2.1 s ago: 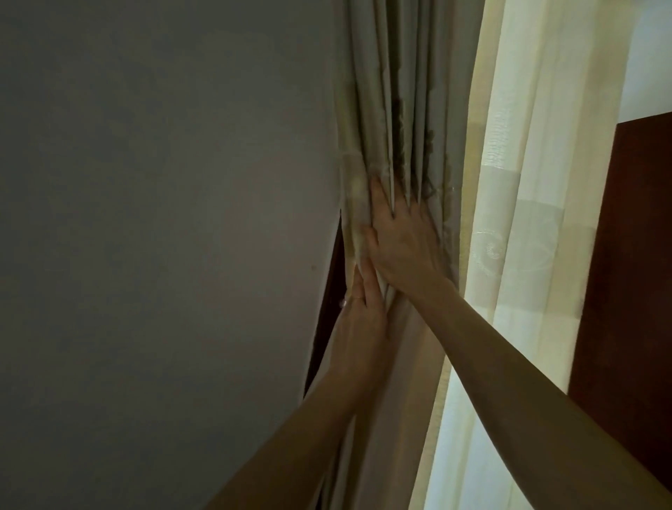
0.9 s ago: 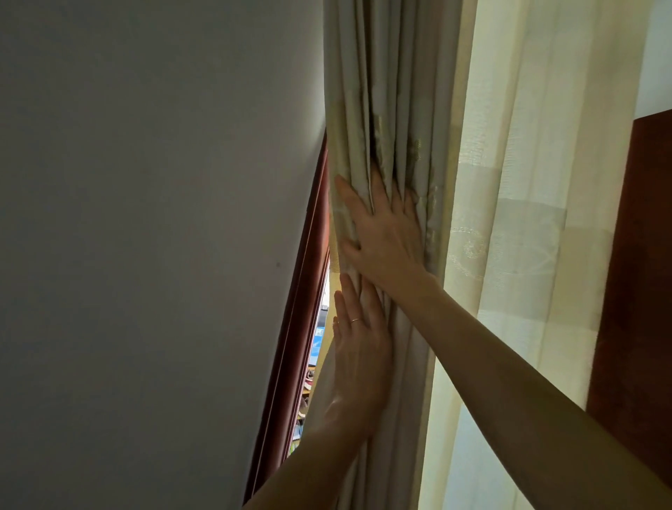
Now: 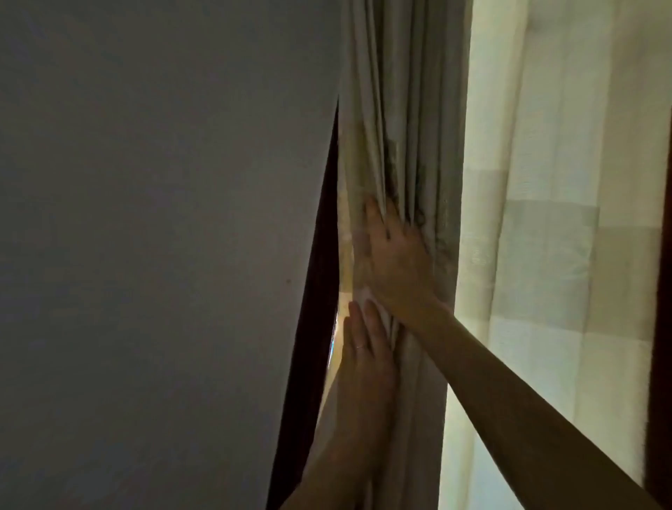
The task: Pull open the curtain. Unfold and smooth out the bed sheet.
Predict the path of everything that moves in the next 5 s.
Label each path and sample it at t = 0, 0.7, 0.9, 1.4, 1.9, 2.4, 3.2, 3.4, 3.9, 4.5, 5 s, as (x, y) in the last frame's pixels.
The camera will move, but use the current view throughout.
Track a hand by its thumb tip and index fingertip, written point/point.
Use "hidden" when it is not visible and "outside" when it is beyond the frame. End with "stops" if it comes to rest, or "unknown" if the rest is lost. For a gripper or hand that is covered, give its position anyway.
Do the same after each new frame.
beige pleated curtain: (410, 247) (359, 281) (340, 305) (301, 412) outside outside hidden hidden hidden hidden hidden
left hand: (402, 351)/(367, 308) (320, 404)/(282, 335) (298, 425)/(263, 353) (289, 419)/(244, 342) (273, 439)/(217, 371) outside/(170, 433) outside unknown
right hand: (354, 242)/(369, 207) (297, 275)/(311, 220) (280, 296)/(298, 238) (256, 315)/(281, 257) (278, 379)/(296, 325) (216, 468)/(256, 399) outside outside unknown

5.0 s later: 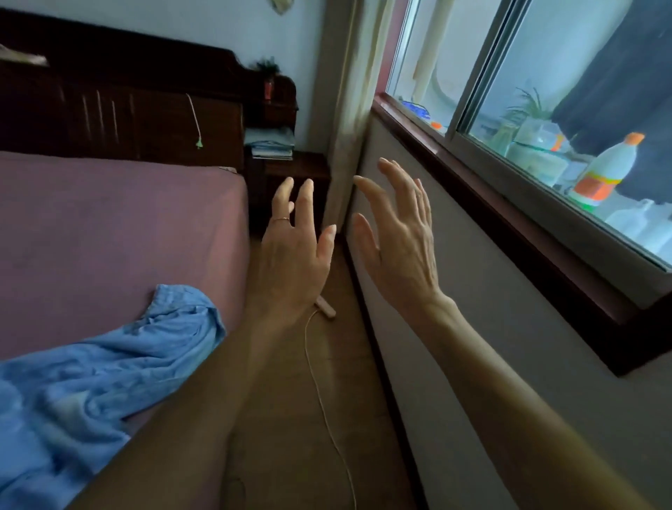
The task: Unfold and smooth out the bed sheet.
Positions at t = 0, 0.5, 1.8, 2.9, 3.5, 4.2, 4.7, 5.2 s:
blue dotted bed sheet: (89, 384) (89, 384) (89, 384) outside outside outside outside outside
left hand: (331, 224)/(309, 181) (195, 398)/(163, 372) outside outside outside outside outside outside
right hand: (359, 212)/(361, 180) (239, 334)/(227, 305) (68, 486)/(31, 475) outside outside (5, 329)/outside outside outside

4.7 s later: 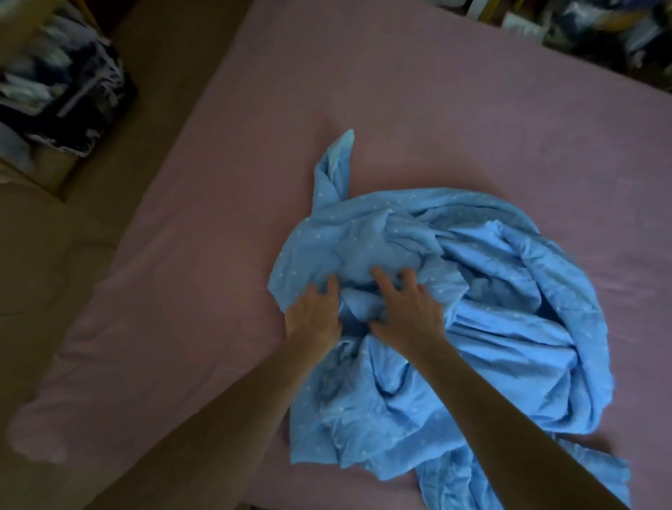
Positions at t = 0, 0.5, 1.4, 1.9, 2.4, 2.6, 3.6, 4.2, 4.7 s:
blue dotted bed sheet: (446, 331) (369, 288) (396, 276) (380, 288) (382, 299) (370, 300) (308, 287) (273, 279) (277, 290)
left hand: (335, 307)/(330, 271) (231, 104)/(200, 38) (280, 314)/(276, 275) unknown
right hand: (371, 317)/(374, 271) (302, 73)/(301, 29) (289, 315)/(317, 275) (235, 312)/(265, 286) (365, 386)/(364, 380) (328, 349)/(325, 338) (218, 385)/(238, 369) (188, 339)/(188, 340) (188, 343)/(203, 315)

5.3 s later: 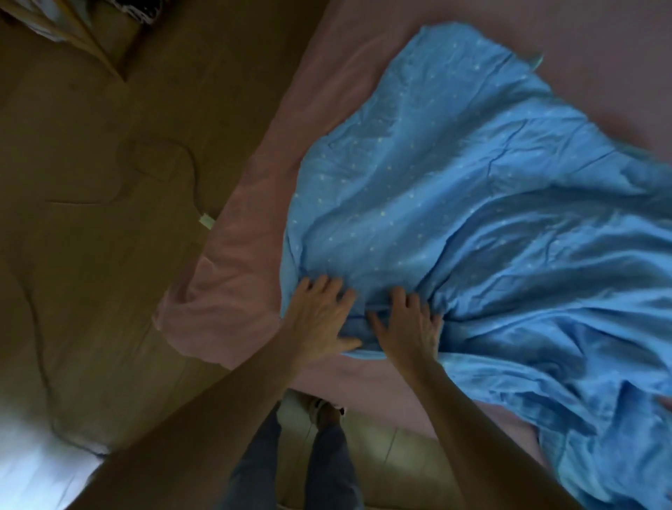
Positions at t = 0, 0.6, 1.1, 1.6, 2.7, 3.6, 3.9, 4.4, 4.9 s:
blue dotted bed sheet: (488, 242) (508, 269) (490, 258) (449, 260) (465, 254) (478, 272) (478, 272) (446, 257) (470, 272)
left hand: (350, 340)/(343, 303) (342, 316)/(355, 304) (325, 253)/(319, 233) (258, 295)/(254, 260) (282, 363)/(286, 342) (304, 319)/(305, 288) (336, 228)/(351, 184) (340, 190)/(350, 179) (357, 207)/(359, 180)
right hand: (370, 312)/(392, 300) (396, 376)/(399, 358) (343, 296)/(341, 280) (319, 307)/(311, 280) (386, 360)/(373, 349) (419, 348)/(409, 329) (427, 259)/(421, 224) (413, 216)/(407, 210) (435, 238)/(428, 221)

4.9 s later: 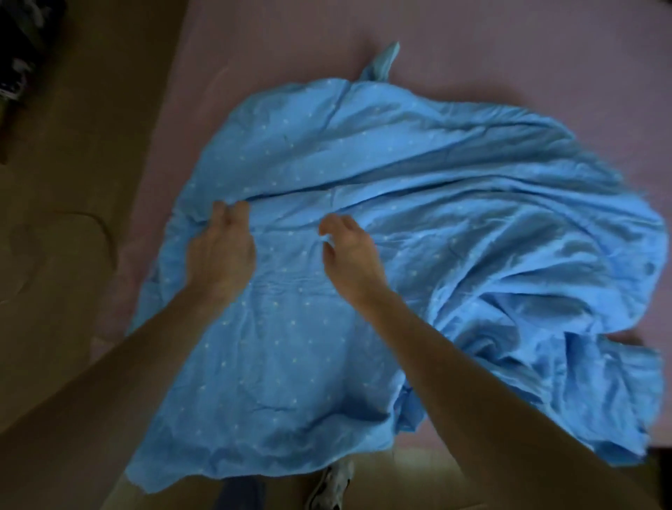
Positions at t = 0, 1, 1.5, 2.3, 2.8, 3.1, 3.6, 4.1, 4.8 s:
blue dotted bed sheet: (388, 268) (394, 249) (407, 250) (389, 163) (359, 184) (353, 188) (371, 194) (379, 160) (399, 200)
left hand: (244, 238)/(239, 210) (333, 167)/(341, 136) (354, 211)/(367, 153) outside (300, 111)/(291, 46) (307, 83)/(280, 63) (302, 96)/(306, 77) (375, 105)/(365, 25) (465, 285)/(470, 244)
right hand: (333, 247)/(322, 232) (403, 166)/(393, 120) (412, 163)/(409, 145) outside (369, 123)/(377, 61) (380, 116)/(410, 33) (404, 143)/(398, 128) (436, 75)/(458, 27) (523, 265)/(585, 233)

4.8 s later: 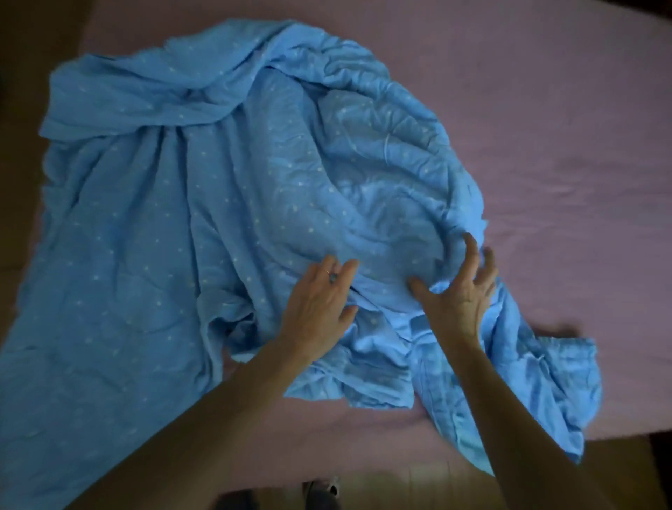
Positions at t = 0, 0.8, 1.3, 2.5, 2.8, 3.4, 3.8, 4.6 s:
blue dotted bed sheet: (273, 231) (311, 255) (322, 241) (413, 231) (419, 229) (466, 207) (471, 211) (418, 229)
left hand: (352, 307)/(351, 265) (403, 281)/(398, 241) (396, 247)/(420, 213) (468, 261)/(469, 234) (507, 218)/(477, 216) (565, 163)/(558, 138) (474, 240)/(469, 223) (412, 316)/(396, 286)
right hand: (414, 278)/(468, 240) (430, 279)/(458, 236) (445, 272)/(451, 257) (568, 254)/(570, 242) (541, 205)/(554, 187) (623, 160)/(637, 131) (581, 186)/(592, 157) (458, 317)/(450, 291)

